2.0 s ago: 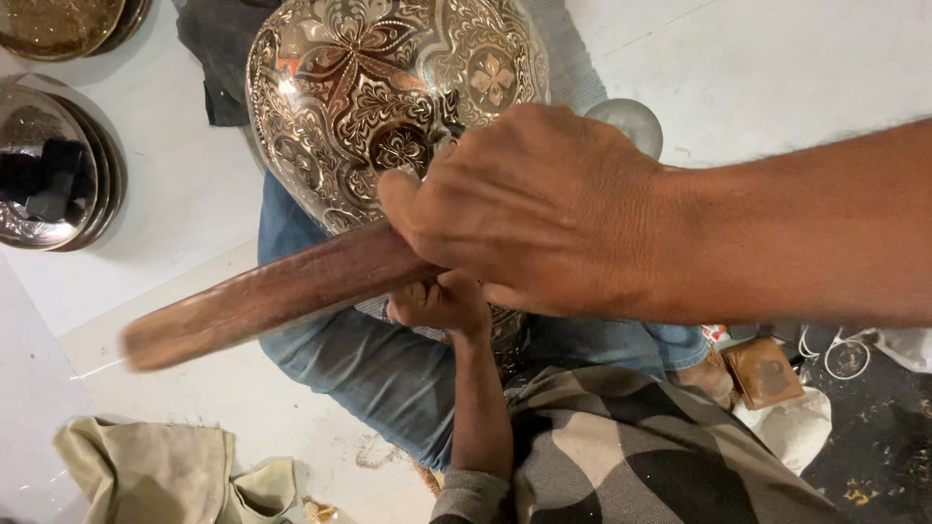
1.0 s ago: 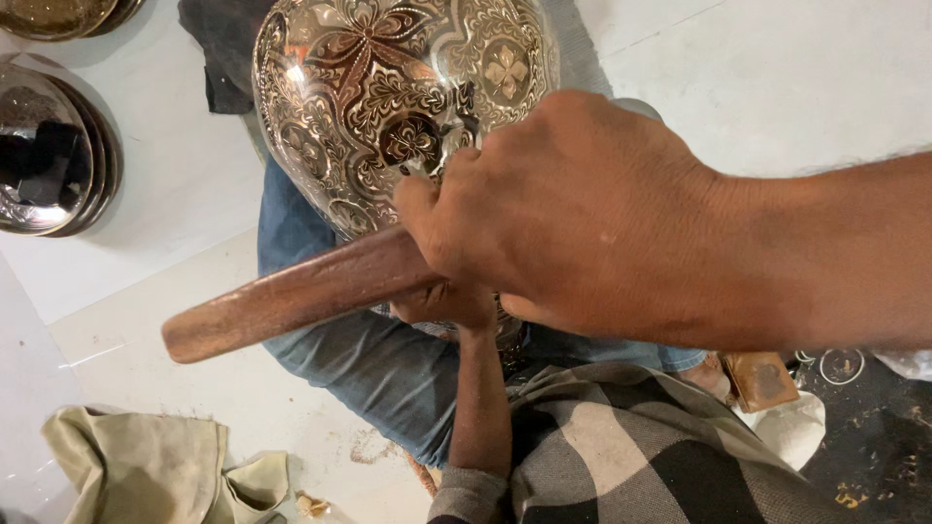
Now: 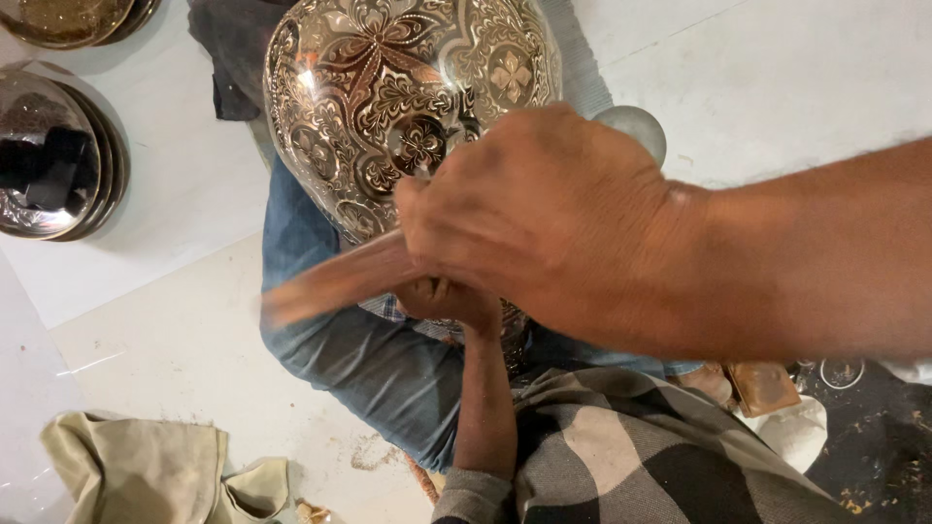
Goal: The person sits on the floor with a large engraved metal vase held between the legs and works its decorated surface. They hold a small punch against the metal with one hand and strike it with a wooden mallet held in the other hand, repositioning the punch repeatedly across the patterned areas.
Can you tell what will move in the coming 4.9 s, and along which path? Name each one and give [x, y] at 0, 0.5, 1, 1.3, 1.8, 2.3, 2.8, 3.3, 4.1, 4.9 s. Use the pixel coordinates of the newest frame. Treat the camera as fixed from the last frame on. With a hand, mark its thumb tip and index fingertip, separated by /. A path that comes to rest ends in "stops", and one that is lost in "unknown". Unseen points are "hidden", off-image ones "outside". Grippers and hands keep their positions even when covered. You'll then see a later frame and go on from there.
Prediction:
long brown wooden mallet stick: [390, 262] [370, 253] [382, 245] [337, 265] [359, 250] [649, 144] [626, 182] [463, 174] [342, 249] [416, 223]
small dark metal punch: hidden hidden hidden hidden hidden [393, 199] [399, 209] [420, 223] hidden hidden
left hand: [449, 238]/[434, 254] [425, 246]/[423, 243] [439, 248]/[442, 260] [442, 250]/[438, 261] [450, 240]/[443, 256] [425, 209]/[386, 172] [420, 215]/[396, 187] [438, 232]/[411, 210] [453, 238]/[421, 217] [466, 236]/[431, 210]
right hand: [439, 280]/[478, 213] [442, 225]/[480, 189] [443, 226]/[463, 188] [465, 212]/[482, 183] [471, 211]/[472, 175] [585, 255]/[602, 244] [608, 286]/[617, 268] [578, 253]/[563, 203] [436, 237]/[360, 168] [554, 207]/[518, 154]

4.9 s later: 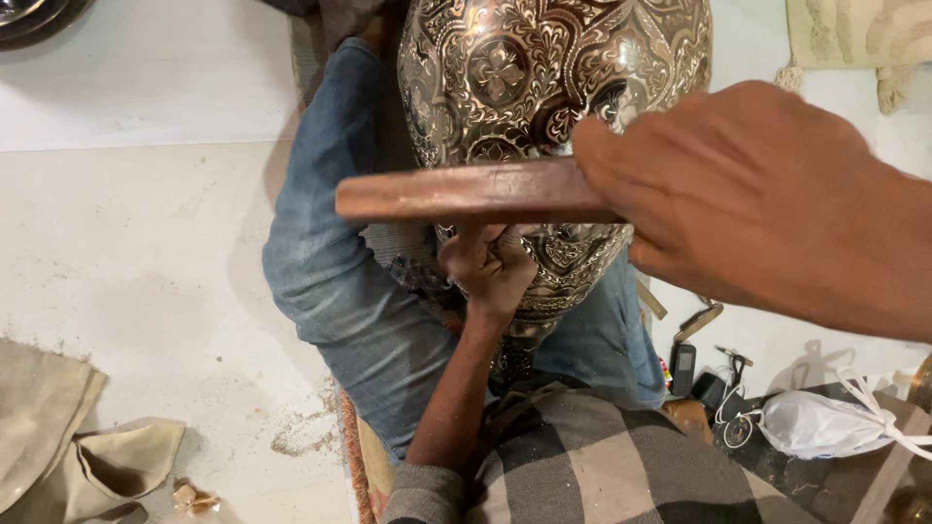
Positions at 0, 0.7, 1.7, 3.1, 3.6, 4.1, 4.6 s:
long brown wooden mallet stick: [502, 192] [486, 181] [545, 175] [498, 81] [527, 164] [487, 117] [539, 158]
left hand: [501, 226]/[491, 187] [507, 221]/[505, 188] [512, 220]/[528, 185] [513, 201]/[510, 165] [511, 214]/[525, 182] [513, 217]/[524, 174] [517, 209]/[528, 180]
right hand: [661, 220]/[647, 161] [661, 218]/[654, 151] [713, 213]/[711, 164] [681, 198]/[666, 128] [690, 197]/[684, 139] [715, 197]/[709, 145] [702, 198]/[704, 138]

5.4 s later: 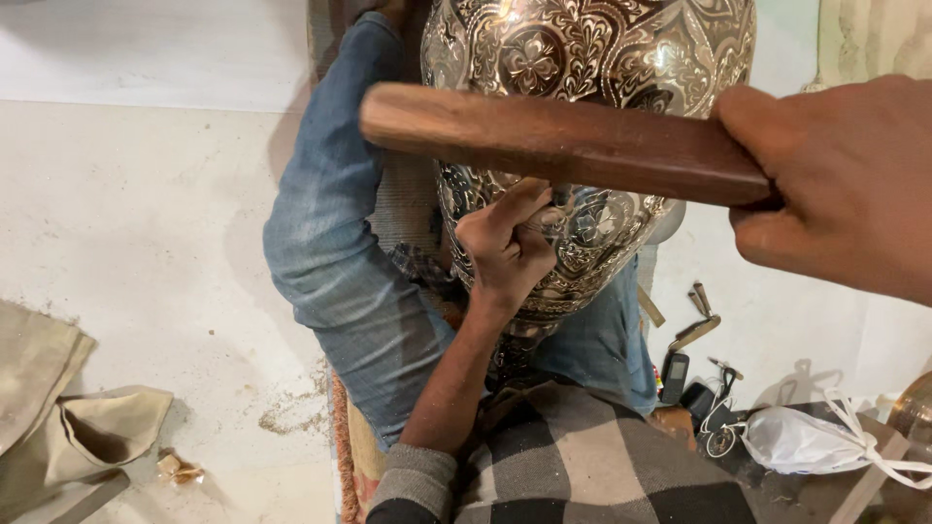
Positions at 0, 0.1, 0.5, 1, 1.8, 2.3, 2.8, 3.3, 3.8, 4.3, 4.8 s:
long brown wooden mallet stick: [575, 143] [563, 141] [580, 142] [676, 57] [598, 120] [655, 82] [568, 94] [526, 60] [548, 170] [527, 162] [507, 146]
small dark metal punch: [559, 195] [560, 198] [562, 192] [567, 170] [563, 169] [548, 165] [517, 154] [528, 180] hidden hidden hidden
left hand: [520, 214]/[537, 180] [522, 222]/[539, 185] [521, 199]/[541, 179] [533, 202]/[551, 158] [535, 205]/[550, 152] [530, 203]/[532, 152] [533, 191]/[524, 147] [520, 201]/[519, 164] [517, 212]/[529, 191] [513, 209]/[509, 156] [525, 217]/[526, 162]
right hand: [732, 217]/[734, 161] [716, 211]/[719, 154] [742, 228]/[750, 177] [746, 187]/[760, 134] [753, 200]/[757, 135] [699, 225]/[715, 159] [754, 200]/[757, 152] [699, 206]/[703, 121] [710, 227]/[702, 152] [702, 225]/[707, 152] [712, 219]/[711, 144]

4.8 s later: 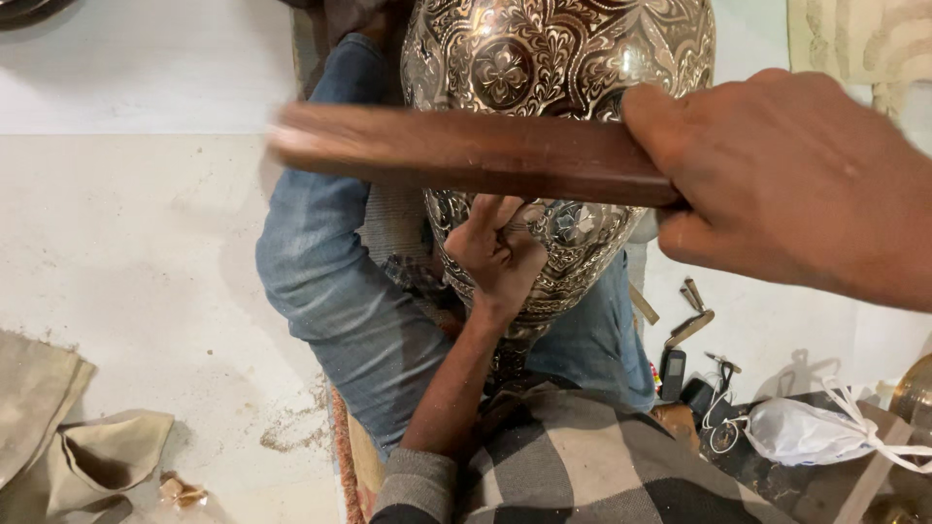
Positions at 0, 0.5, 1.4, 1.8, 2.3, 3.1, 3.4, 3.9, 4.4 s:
long brown wooden mallet stick: [488, 154] [491, 149] [457, 108] [625, 78] [643, 255] outside [461, 81] [676, 161] [655, 54]
small dark metal punch: hidden hidden [519, 182] [348, 210] [390, 183] [486, 137] [459, 129] [556, 130] [563, 135]
left hand: [512, 223]/[509, 170] [510, 221]/[513, 172] [520, 204]/[502, 162] [388, 220]/[355, 197] [424, 216]/[401, 180] [496, 163]/[481, 116] [491, 152]/[459, 111] [504, 152]/[552, 111] [502, 163]/[560, 113]
right hand: [688, 214]/[682, 142] [701, 216]/[692, 151] [689, 194]/[675, 126] [659, 196]/[686, 155] [590, 325]/[604, 315] [629, 62]/[654, 33] [640, 116]/[614, 62] [616, 264]/[629, 245] [722, 185]/[735, 150]

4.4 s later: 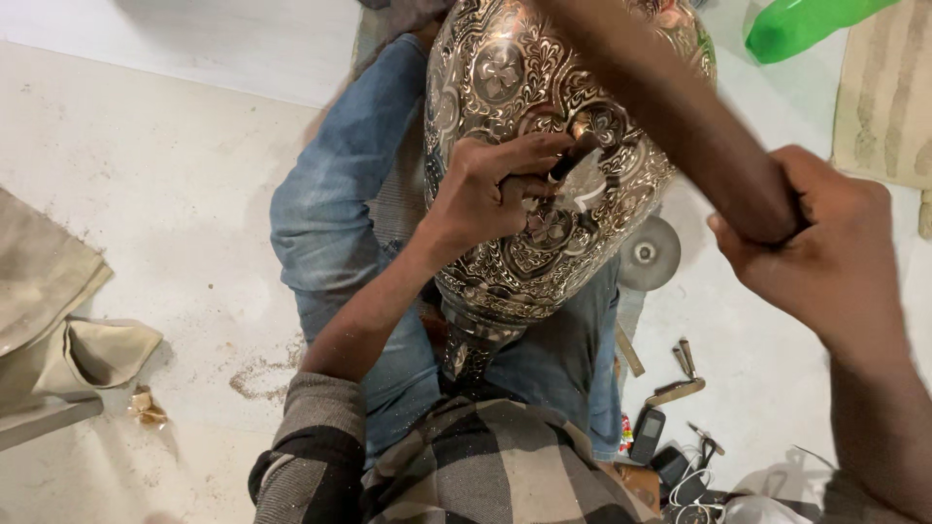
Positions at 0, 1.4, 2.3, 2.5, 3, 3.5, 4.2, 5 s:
long brown wooden mallet stick: [670, 99] [758, 124] [618, 144] [631, 140] [628, 161] [699, 141] [810, 158] [669, 202]
small dark metal punch: [571, 159] [577, 179] [574, 183] [579, 181] [575, 189] [581, 191] [595, 193] [548, 147]
left hand: [512, 174]/[570, 136] [522, 179]/[577, 148] [512, 184]/[579, 156] [511, 182]/[580, 160] [513, 184]/[583, 153] [516, 191]/[582, 171] [540, 193]/[605, 168] [535, 181]/[558, 123]
right hand: [715, 236]/[734, 204] [668, 236]/[697, 221] [690, 258]/[716, 229] [686, 264]/[705, 232] [690, 260]/[714, 245] [673, 264]/[688, 244] [668, 267]/[688, 263] [606, 304]/[623, 286]

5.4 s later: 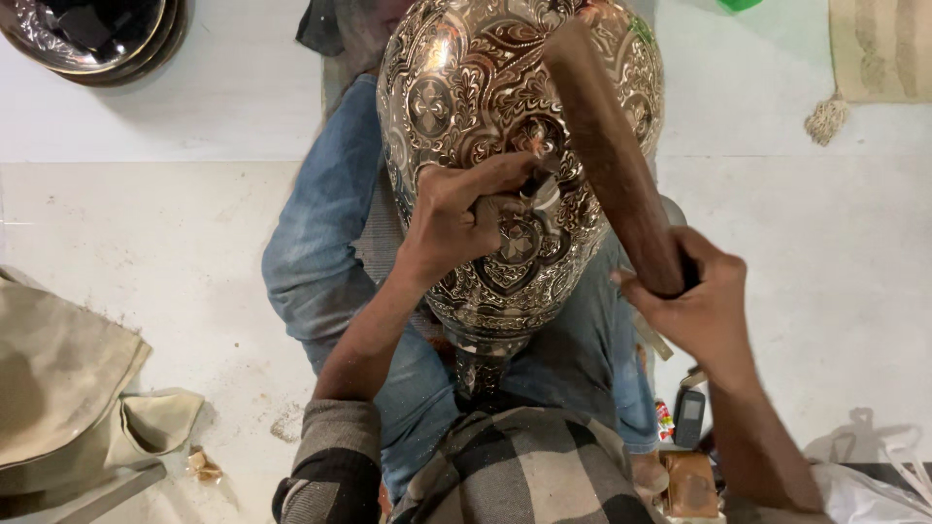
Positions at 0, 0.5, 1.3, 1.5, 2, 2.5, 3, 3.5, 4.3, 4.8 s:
long brown wooden mallet stick: [615, 160] [610, 95] [554, 114] [555, 143] [621, 107] [616, 126] [721, 85] [745, 80] [657, 123] [685, 160]
small dark metal punch: [536, 178] [527, 173] [529, 182] [529, 185] [538, 179] [538, 184] [544, 174] [546, 168] [555, 182] [552, 145]
left hand: [484, 196]/[529, 151] [479, 194]/[521, 146] [482, 194]/[525, 153] [480, 191]/[520, 149] [480, 193]/[533, 153] [489, 197]/[540, 156] [494, 179]/[535, 147] [495, 182]/[538, 142] [492, 185]/[554, 159] [523, 174]/[556, 121]
right hand: [626, 278]/[651, 254] [663, 234]/[679, 189] [656, 234]/[679, 197] [662, 240]/[682, 201] [673, 245]/[691, 211] [691, 256]/[702, 220] [674, 220]/[698, 186] [679, 206]/[696, 175] [662, 241]/[677, 219] [616, 280]/[635, 264]

